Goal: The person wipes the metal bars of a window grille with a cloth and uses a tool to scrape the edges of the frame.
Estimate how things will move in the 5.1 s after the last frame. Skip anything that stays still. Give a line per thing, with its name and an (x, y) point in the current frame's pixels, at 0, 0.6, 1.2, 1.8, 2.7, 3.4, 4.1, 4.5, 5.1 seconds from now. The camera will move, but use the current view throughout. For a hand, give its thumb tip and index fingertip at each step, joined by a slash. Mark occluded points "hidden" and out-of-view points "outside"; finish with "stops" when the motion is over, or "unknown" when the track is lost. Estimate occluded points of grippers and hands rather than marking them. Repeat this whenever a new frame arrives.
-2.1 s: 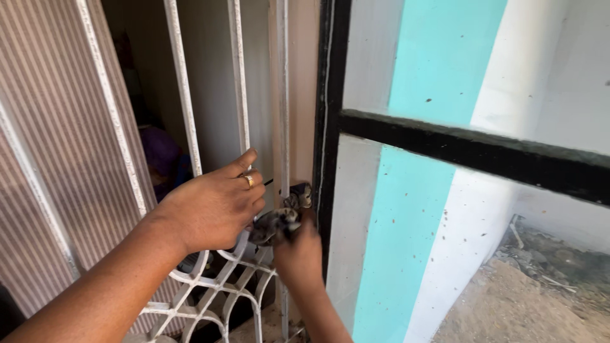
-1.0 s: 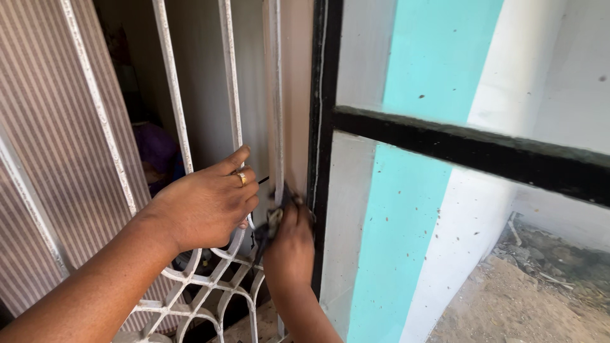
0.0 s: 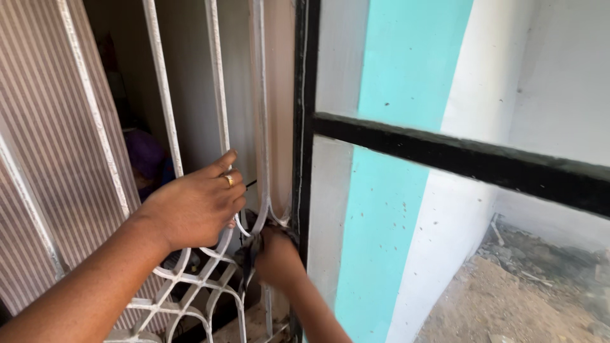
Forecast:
dark patterned cleaning cloth: (257, 246) (267, 245) (255, 276) (258, 266) (240, 264) (236, 261) (226, 285) (216, 278) (214, 283)
left hand: (231, 221)/(221, 204) (226, 223)/(224, 203) (229, 225)/(219, 205) (228, 227)/(220, 208) (221, 217)/(211, 204) (225, 219)/(215, 202) (223, 220)/(211, 203) stops
right hand: (263, 251)/(258, 238) (266, 271)/(265, 246) (272, 275)/(272, 248) (260, 285)/(263, 260) (238, 289)/(228, 253) (231, 298)/(234, 245) (248, 300)/(236, 269) (226, 285)/(237, 243) (232, 291)/(226, 263)

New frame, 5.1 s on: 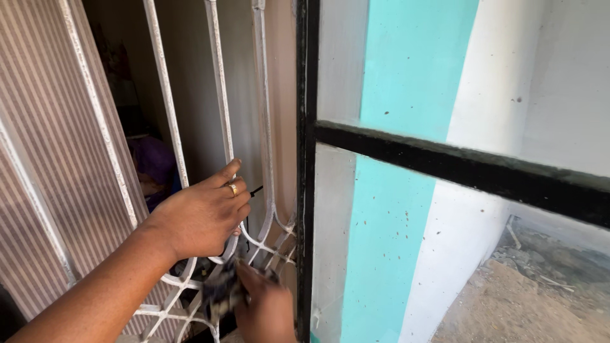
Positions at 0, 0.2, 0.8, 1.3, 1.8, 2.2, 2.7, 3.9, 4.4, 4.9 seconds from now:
dark patterned cleaning cloth: (227, 289) (233, 299) (222, 280) (234, 256) (243, 261) (239, 267) (240, 269) (194, 269) (194, 300) (277, 244)
left hand: (233, 226)/(229, 209) (233, 227)/(222, 214) (238, 230)/(231, 209) (226, 223)/(223, 211) (236, 228)/(225, 212) (236, 228)/(222, 210) (235, 227)/(227, 213) (169, 256)/(130, 252) (163, 269)/(132, 253) (217, 254)/(230, 227)
right hand: (244, 297)/(239, 269) (250, 304)/(247, 275) (248, 270)/(246, 265) (239, 250)/(257, 238) (242, 280)/(244, 250) (243, 283)/(242, 252) (244, 284)/(244, 255) (183, 285)/(193, 261) (220, 323)/(195, 285) (266, 259)/(264, 248)

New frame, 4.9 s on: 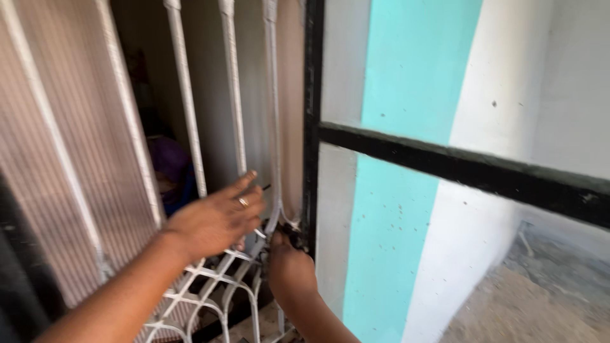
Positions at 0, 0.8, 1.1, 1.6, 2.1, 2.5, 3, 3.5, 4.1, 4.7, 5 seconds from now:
dark patterned cleaning cloth: (289, 238) (283, 239) (286, 243) (292, 274) (293, 226) (294, 259) (294, 241) (286, 252) (285, 270) (282, 278) (282, 267)
left hand: (234, 244)/(246, 220) (243, 242)/(243, 220) (246, 238)/(245, 219) (245, 238)/(244, 222) (246, 238)/(246, 225) (249, 241)/(245, 225) (249, 236)/(246, 225) (245, 238)/(244, 221) (259, 272)/(251, 232) (269, 270)/(280, 237) (271, 270)/(290, 233)
right hand: (279, 252)/(277, 242) (277, 256)/(279, 234) (291, 257)/(300, 222) (290, 284)/(306, 256) (286, 248)/(304, 211) (283, 277)/(303, 257) (291, 262)/(301, 244) (278, 263)/(290, 247) (271, 286)/(299, 265) (274, 294)/(283, 270) (272, 281)/(274, 272)

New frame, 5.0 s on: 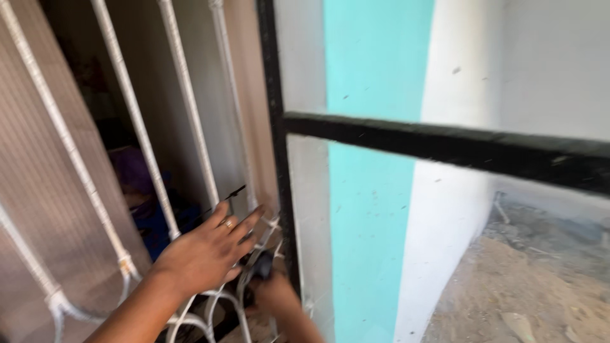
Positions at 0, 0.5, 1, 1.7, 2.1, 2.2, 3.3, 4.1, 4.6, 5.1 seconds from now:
dark patterned cleaning cloth: (260, 268) (265, 256) (269, 264) (266, 265) (265, 269) (264, 268) (265, 268) (266, 285) (266, 269) (270, 259)
left hand: (244, 274)/(261, 232) (240, 278)/(254, 239) (245, 276)/(256, 238) (241, 276)/(252, 238) (243, 280)/(253, 241) (241, 278)/(250, 240) (237, 277)/(252, 240) (234, 261)/(255, 235) (239, 258)/(258, 233) (238, 264)/(253, 236)
right hand: (251, 284)/(252, 274) (254, 265)/(265, 239) (256, 278)/(268, 247) (256, 280)/(274, 248) (257, 288)/(269, 257) (258, 290)/(273, 258) (256, 268)/(269, 246) (264, 302)/(274, 280) (259, 281)/(278, 257) (250, 288)/(256, 255)

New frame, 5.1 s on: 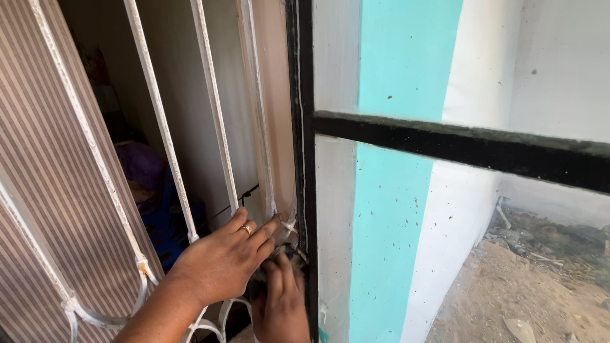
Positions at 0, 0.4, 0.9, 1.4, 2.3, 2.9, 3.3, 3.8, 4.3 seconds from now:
dark patterned cleaning cloth: (281, 262) (286, 260) (281, 263) (284, 255) (272, 276) (283, 253) (278, 265) (283, 265) (276, 262)
left hand: (248, 267)/(264, 237) (244, 264)/(267, 236) (252, 264)/(270, 238) (248, 263)/(267, 235) (248, 267)/(269, 240) (243, 267)/(271, 239) (243, 265)/(268, 240) (248, 269)/(269, 240) (223, 290)/(258, 258)
right hand: (259, 292)/(267, 258) (269, 305)/(264, 266) (269, 287)/(263, 272) (264, 289)/(264, 275) (263, 275)/(261, 270) (270, 290)/(260, 273) (270, 296)/(265, 273) (271, 285)/(266, 265) (271, 283)/(265, 275)

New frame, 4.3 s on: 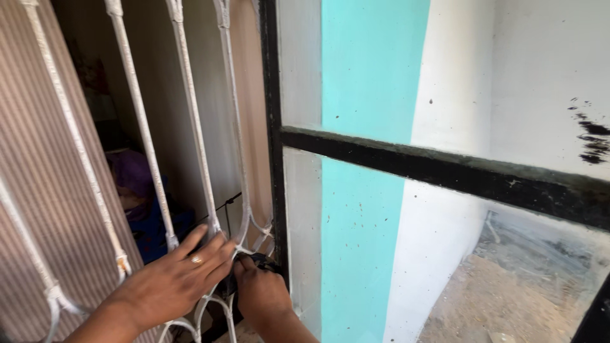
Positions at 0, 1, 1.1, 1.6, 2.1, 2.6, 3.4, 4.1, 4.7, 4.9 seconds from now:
dark patterned cleaning cloth: (254, 265) (228, 280) (234, 275) (235, 276) (203, 285) (230, 289) (219, 291) (232, 291) (239, 265) (239, 260)
left hand: (199, 286)/(234, 258) (158, 285)/(151, 279) (151, 290)/(144, 282) (159, 287)/(153, 280) (161, 288)/(157, 279) (160, 295)/(154, 284) (159, 289)/(154, 279) (176, 296)/(158, 276) (164, 282)/(157, 273) (158, 277)/(140, 280)
right hand: (247, 284)/(242, 277) (216, 309)/(209, 276) (209, 308)/(199, 281) (190, 298)/(192, 282) (199, 290)/(199, 289) (205, 307)/(196, 285) (217, 305)/(195, 279) (214, 313)/(203, 284) (231, 290)/(233, 263) (234, 287)/(238, 265)

